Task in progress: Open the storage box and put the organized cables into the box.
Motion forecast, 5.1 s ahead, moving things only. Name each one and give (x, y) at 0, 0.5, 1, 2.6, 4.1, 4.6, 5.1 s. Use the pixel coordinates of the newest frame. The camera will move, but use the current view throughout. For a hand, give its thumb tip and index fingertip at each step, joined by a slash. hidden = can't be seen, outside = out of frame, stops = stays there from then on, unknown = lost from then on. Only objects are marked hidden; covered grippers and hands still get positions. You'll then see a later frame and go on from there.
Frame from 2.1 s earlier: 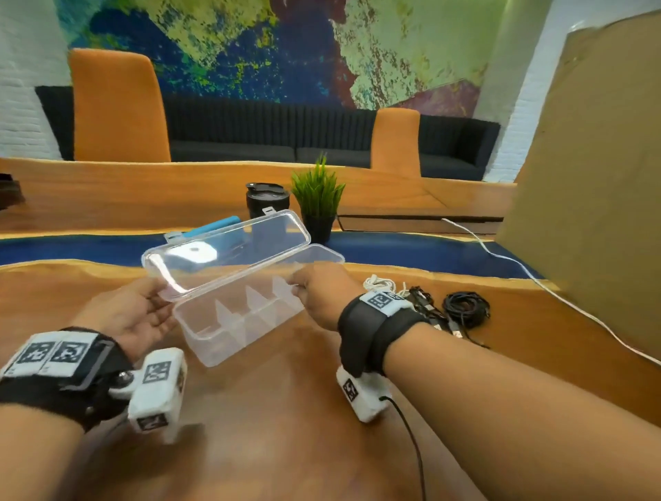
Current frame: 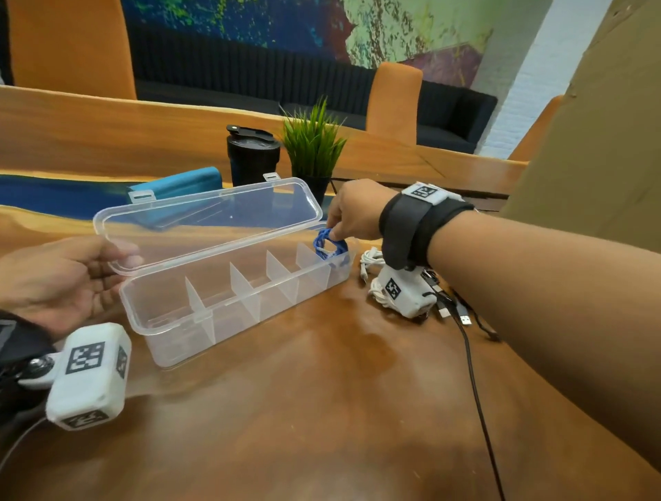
small black USB cable: hidden (416, 300) (415, 291) (305, 270) stops
coiled white cable: (370, 260) (370, 260) (370, 260) (369, 263) (272, 277) stops
coiled black cable: (480, 295) (480, 295) (480, 295) (480, 295) (480, 295) (475, 290) (474, 272)
right hand: (329, 233)/(329, 226) (439, 277)/(434, 274) (416, 289)/(410, 279) (377, 271)/(377, 260) (489, 270)/(508, 274) (484, 293)/(478, 279) (475, 263)/(469, 262)

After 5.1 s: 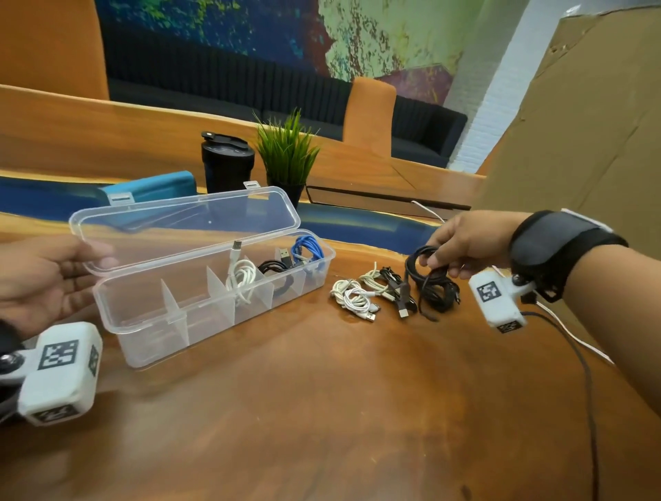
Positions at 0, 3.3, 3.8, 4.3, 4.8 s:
clear plastic storage box: (209, 286) (196, 298) (195, 291) (194, 285) (200, 281)
coiled black cable: (430, 275) hidden (172, 295) stops
small white cable: (345, 292) (345, 292) (345, 292) (341, 293) (339, 227)
right hand: (433, 268)/(428, 266) (133, 304)/(129, 291) (424, 231)/(417, 235) (342, 316)/(347, 290) (340, 217)/(342, 209)

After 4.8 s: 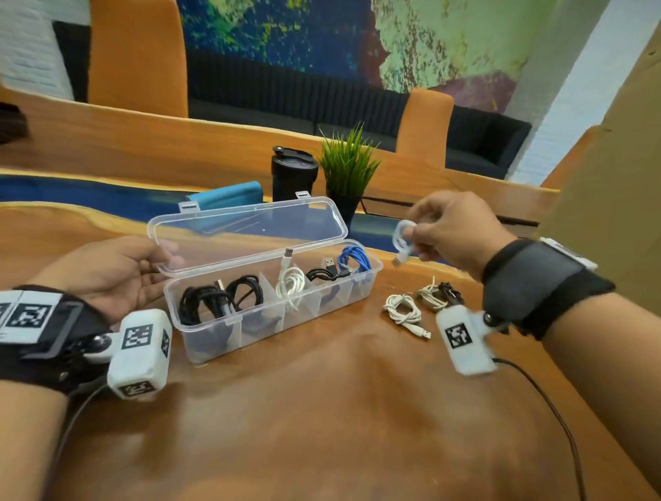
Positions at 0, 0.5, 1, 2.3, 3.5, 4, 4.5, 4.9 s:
small white cable: (404, 240) (347, 265) (351, 273) stops
coiled white USB cable: (404, 312) (404, 312) (404, 312) (327, 271) (313, 267) stops
thin black coiled cable: (449, 293) (449, 293) (449, 293) (449, 293) (449, 293) (447, 268) (445, 238) (317, 235)
right hand: (406, 230)/(408, 222) (346, 258)/(346, 255) (428, 258)/(423, 260) (320, 252)/(329, 259) unknown

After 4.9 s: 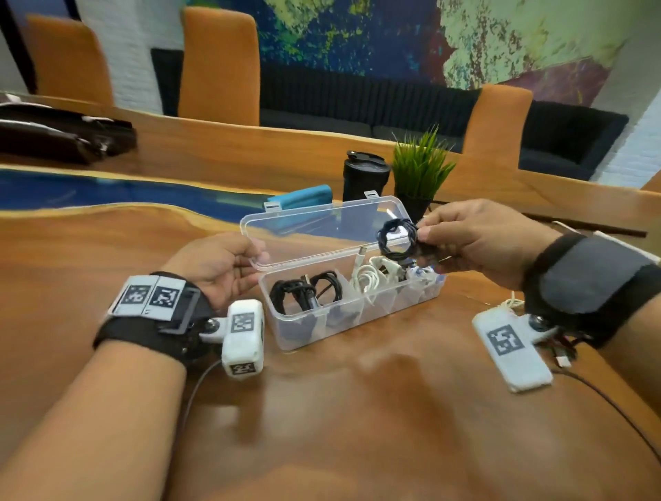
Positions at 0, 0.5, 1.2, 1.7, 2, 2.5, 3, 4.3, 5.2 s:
clear plastic storage box: (346, 279) (343, 282) (329, 283) (352, 281) (357, 280) (330, 306) (344, 281) (335, 286) (362, 284)
thin black coiled cable: (399, 239) (356, 274) (356, 283) stops
short black USB cable: (562, 349) (562, 349) (562, 349) (562, 334) (482, 246) (293, 300) (297, 296) stops
coiled cream cable: (513, 304) (513, 304) (513, 304) (513, 304) (513, 304) (513, 304) (513, 304) (332, 284) (341, 295)
left hand: (260, 254)/(265, 251) (261, 253)/(266, 247) (236, 249)/(248, 245) (259, 256)/(266, 251) (260, 254)/(266, 250) (261, 254)/(264, 252) (260, 253)/(265, 250) (262, 254)/(266, 249) (273, 257)/(277, 247)
right hand: (421, 236)/(416, 243) (363, 260)/(370, 264) (555, 256)/(547, 257) (547, 345)/(565, 349) (480, 258)/(492, 257) (276, 278)/(292, 281) (486, 248)/(491, 258) (323, 286)/(335, 289) (445, 236)/(437, 235)

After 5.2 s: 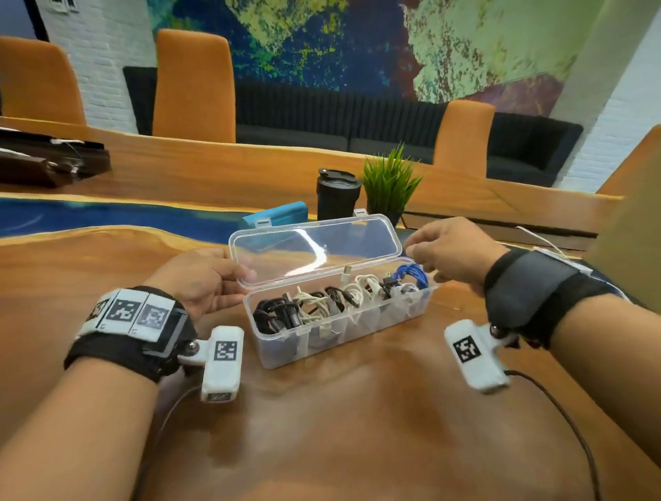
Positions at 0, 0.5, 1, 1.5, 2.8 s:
clear plastic storage box: (336, 297) (380, 306) (398, 328) (391, 340) (396, 350)
left hand: (249, 276)/(251, 266) (299, 262)/(302, 242) (309, 278)/(322, 237) (311, 332)/(338, 300) (325, 353)/(322, 336)
right hand: (410, 249)/(403, 248) (463, 261)/(463, 239) (490, 303)/(491, 277) (467, 372)/(436, 308) (475, 376)/(440, 334)

